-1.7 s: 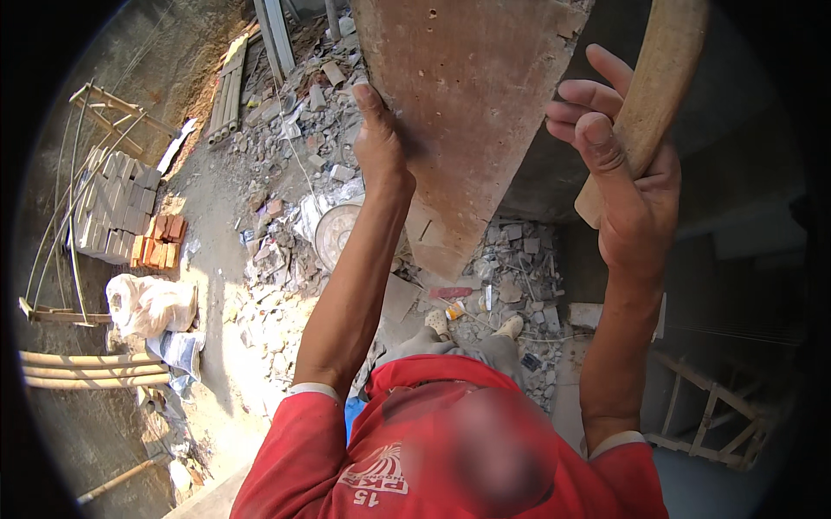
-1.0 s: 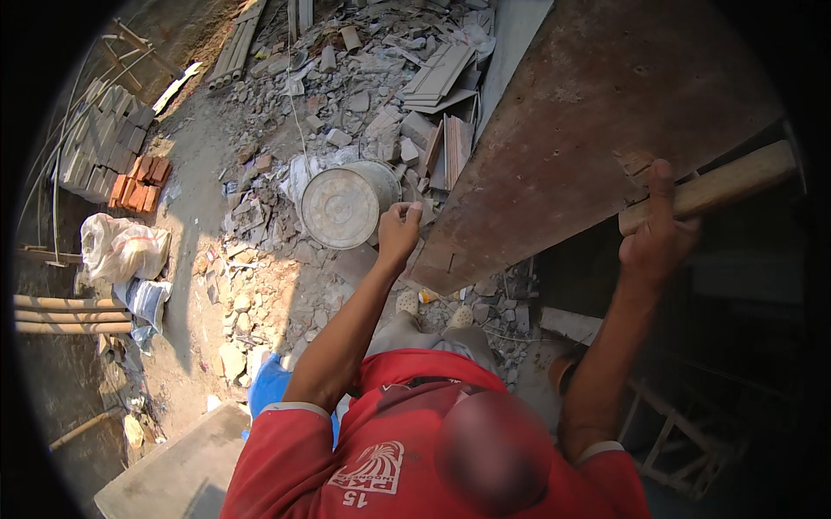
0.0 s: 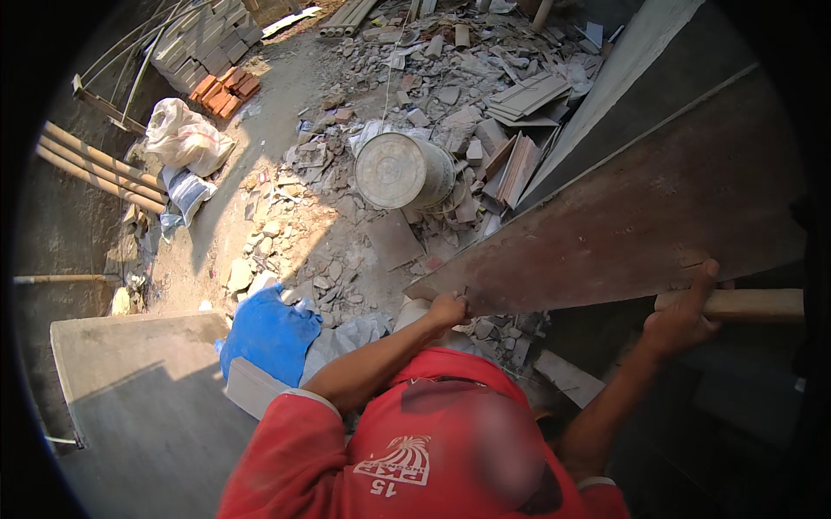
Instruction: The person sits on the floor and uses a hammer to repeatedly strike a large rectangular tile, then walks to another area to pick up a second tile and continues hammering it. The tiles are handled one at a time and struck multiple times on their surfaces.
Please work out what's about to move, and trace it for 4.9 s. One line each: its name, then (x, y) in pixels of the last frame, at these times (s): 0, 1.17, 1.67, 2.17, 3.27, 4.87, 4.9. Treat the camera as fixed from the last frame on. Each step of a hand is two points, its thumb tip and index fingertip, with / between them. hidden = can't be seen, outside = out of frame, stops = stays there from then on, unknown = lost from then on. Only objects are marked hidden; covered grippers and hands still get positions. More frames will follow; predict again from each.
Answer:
long brown board: (636, 221) (530, 249) hidden hidden (644, 200) (604, 5) outside
wooden-handled hatchet hammer: (747, 305) hidden hidden hidden (653, 215) stops
metal nail: (465, 295) (343, 206) (345, 212) (345, 217) (683, 429) hidden hidden
left hand: (469, 308)/(469, 314) (353, 240)/(352, 240) (359, 228)/(359, 227) (344, 243)/(342, 245) (621, 364)/(618, 360) unknown
right hand: (712, 258)/(713, 261) (641, 211)/(646, 205) unknown

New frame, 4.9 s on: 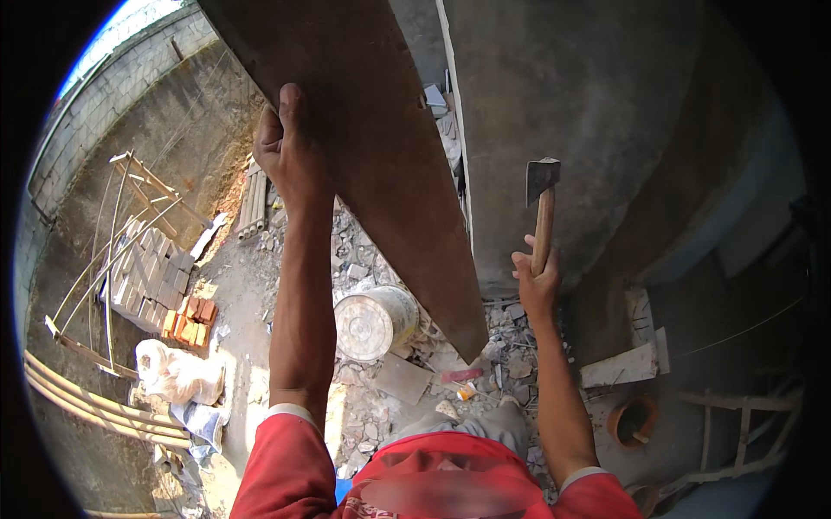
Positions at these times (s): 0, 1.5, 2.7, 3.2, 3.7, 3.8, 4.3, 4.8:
long brown board: (367, 143) (319, 175) (309, 148) (292, 119) (285, 109) (265, 98) (338, 194) (337, 187)
wooden-handled hatchet hammer: (543, 217) (416, 303) (371, 227) (361, 209) (337, 181) (294, 132) (247, 100) (452, 342)
left hand: (302, 93)/(315, 101) (274, 131)/(265, 129) (255, 136)/(276, 118) (267, 142)/(286, 114) (277, 142)/(294, 118) (286, 139)/(305, 118) (276, 150)/(299, 127) (304, 169)/(317, 161)
right hand: (514, 253)/(526, 245) (407, 290)/(406, 306) (364, 228)/(366, 247) (343, 192)/(344, 212) (310, 157)/(317, 175) (281, 119)/(294, 139) (227, 76)/(247, 95) (455, 325)/(448, 339)

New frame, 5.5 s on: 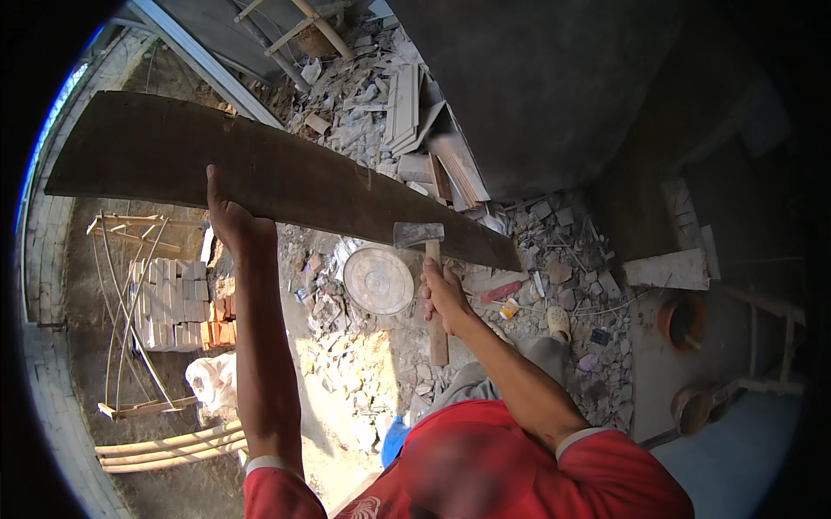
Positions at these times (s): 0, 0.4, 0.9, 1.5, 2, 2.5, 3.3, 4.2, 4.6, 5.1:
long brown board: (266, 175) (268, 174) (286, 226) (289, 268) (286, 261) (279, 258) (276, 272) (323, 284) (321, 267) (320, 259)
wooden-handled hatchet hammer: (434, 272) (435, 273) (538, 301) (516, 299) (502, 289) (480, 292) (440, 303) (569, 316) (476, 308) (476, 303)
left hand: (215, 175)/(222, 155) (212, 173)/(224, 152) (376, 240)/(367, 235) (219, 298)/(235, 278) (202, 306)/(215, 284) (219, 289)/(233, 268) (248, 292)/(262, 272) (210, 329)/(215, 310) (197, 322)/(202, 301) (190, 321)/(198, 303)
right hand: (426, 260)/(425, 279) (419, 252)/(419, 273) (535, 287)/(530, 302) (513, 283)/(510, 296) (488, 272)/(488, 287) (467, 275)/(467, 292) (415, 290)/(426, 306) (567, 301)/(564, 313) (482, 314)/(491, 315) (478, 303)/(489, 304)

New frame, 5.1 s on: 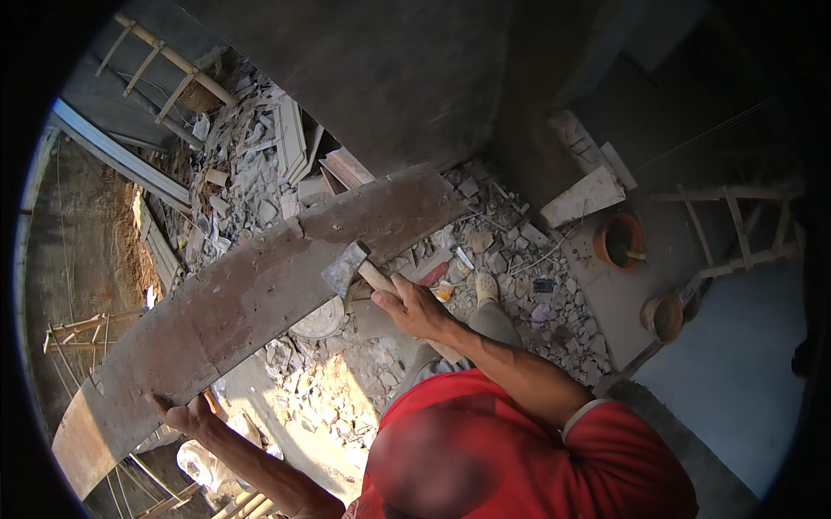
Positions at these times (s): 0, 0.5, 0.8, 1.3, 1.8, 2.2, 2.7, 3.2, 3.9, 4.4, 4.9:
long brown board: (240, 298) (255, 296) (252, 294) (243, 296) (198, 357) (182, 412) (173, 428) (174, 423) (173, 423) (168, 422) (163, 424)
wooden-handled hatchet hammer: (387, 288) (499, 237) (508, 227) (484, 243) (502, 249) (448, 260) (295, 331) (266, 350) (277, 365) (277, 339) (260, 350)
left hand: (146, 391)/(149, 374) (130, 421)/(131, 407) (132, 428)/(131, 414) (131, 422)/(132, 408) (114, 457)/(114, 442) (125, 494)/(125, 484) (136, 487)/(137, 485) (136, 487)/(135, 483) (144, 490)/(131, 484) (153, 484)/(131, 484) (149, 485)/(127, 481)
right hand: (387, 286)/(401, 285) (490, 221)/(493, 229) (499, 213)/(500, 225) (467, 233)/(472, 249) (488, 244)/(495, 255) (441, 272)/(446, 268) (313, 351)/(318, 338) (287, 366)/(292, 351) (303, 375)/(306, 361) (299, 357)/(300, 342) (286, 363)/(277, 342)

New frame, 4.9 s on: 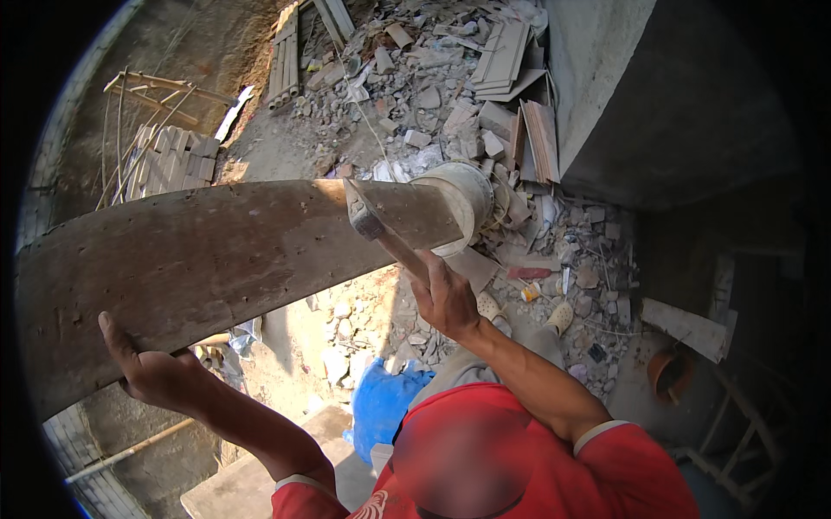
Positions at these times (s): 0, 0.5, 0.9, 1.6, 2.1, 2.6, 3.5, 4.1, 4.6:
long brown board: (208, 259) (212, 251) (216, 245) (191, 212) (184, 215) (185, 221) (224, 220) (245, 222) (239, 222)
wooden-handled hatchet hammer: (396, 247) (406, 252) (439, 235) (436, 230) (432, 225) (406, 182) (459, 238) (463, 244) (457, 231)
left hand: (137, 336)/(104, 316) (138, 323)/(102, 301) (134, 314)/(98, 285) (135, 245)/(87, 230) (134, 258)/(94, 228) (123, 282)/(99, 240) (132, 286)/(99, 249) (125, 281)/(89, 262) (110, 286)/(82, 277)
right hand: (417, 282)/(425, 255) (425, 283)/(434, 263) (443, 273)/(452, 262) (439, 259)/(451, 256) (434, 256)/(448, 251) (391, 198)/(395, 199) (459, 256)/(466, 253) (460, 260)/(469, 262) (455, 248)/(465, 250)

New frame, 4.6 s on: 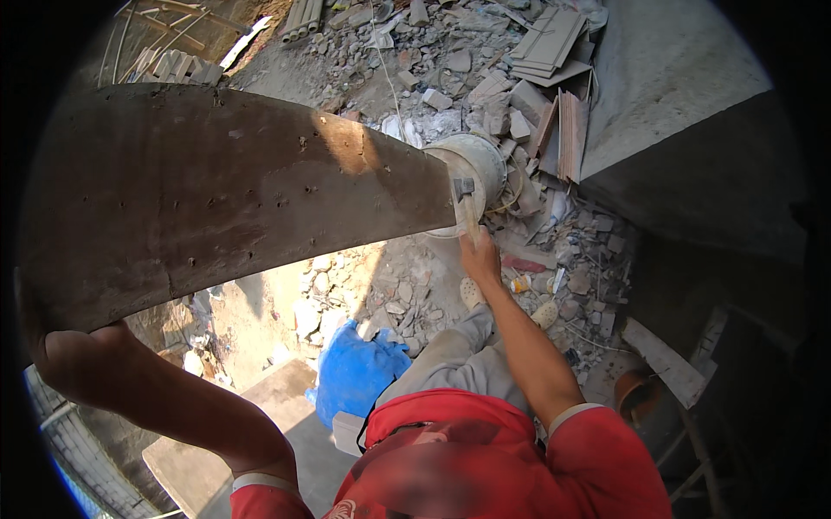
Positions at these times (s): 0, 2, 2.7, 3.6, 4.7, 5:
long brown board: (214, 184) (258, 179) (310, 171) (765, 103) (723, 228) (723, 228)
wooden-handled hatchet hammer: (469, 217) (470, 175) (541, 299) hidden (486, 235) (447, 184)
right hand: (463, 235)/(472, 238) (467, 195)/(476, 184) (536, 312)/(542, 303) (581, 430)/(575, 432) (516, 259)/(516, 237) (474, 201)/(474, 185)

